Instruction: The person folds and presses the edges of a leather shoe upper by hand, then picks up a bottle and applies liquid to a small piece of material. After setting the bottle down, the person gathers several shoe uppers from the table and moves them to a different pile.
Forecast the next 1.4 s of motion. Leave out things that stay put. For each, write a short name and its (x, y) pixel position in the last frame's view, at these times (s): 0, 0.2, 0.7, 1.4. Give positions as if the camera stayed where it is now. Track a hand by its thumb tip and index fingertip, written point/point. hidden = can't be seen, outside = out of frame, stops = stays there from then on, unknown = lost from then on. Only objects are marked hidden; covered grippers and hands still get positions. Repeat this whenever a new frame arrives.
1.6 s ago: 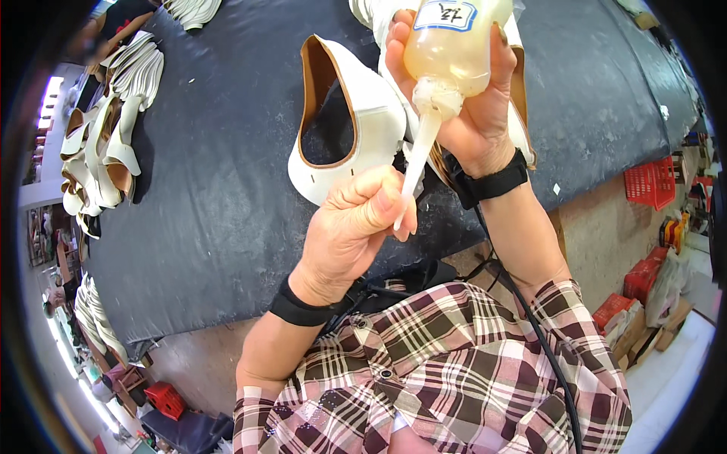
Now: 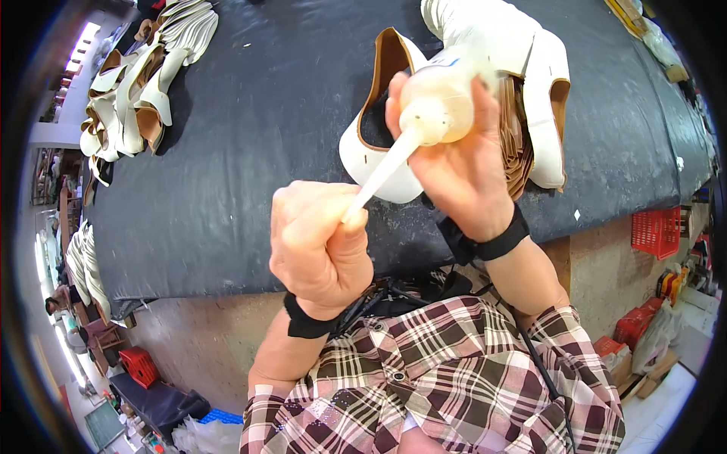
translucent squeeze bottle of yellowish glue: (437, 104) (452, 96) (534, 98) (619, 184)
left hand: (364, 216)/(347, 203) (331, 222)/(325, 214) (206, 318)/(215, 324) (185, 286)/(187, 280)
right hand: (501, 81)/(439, 64) (496, 73)/(441, 65) (566, 87)/(525, 70) (643, 180)/(626, 151)

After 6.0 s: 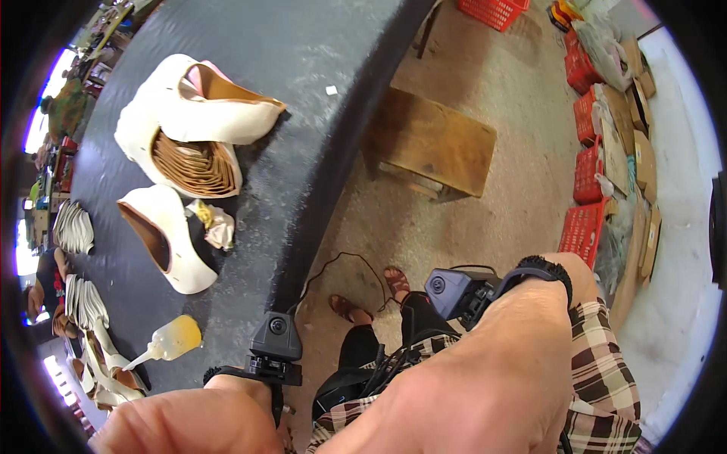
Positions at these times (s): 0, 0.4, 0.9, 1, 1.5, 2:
right hand: outside (503, 414)/(421, 422) outside unknown

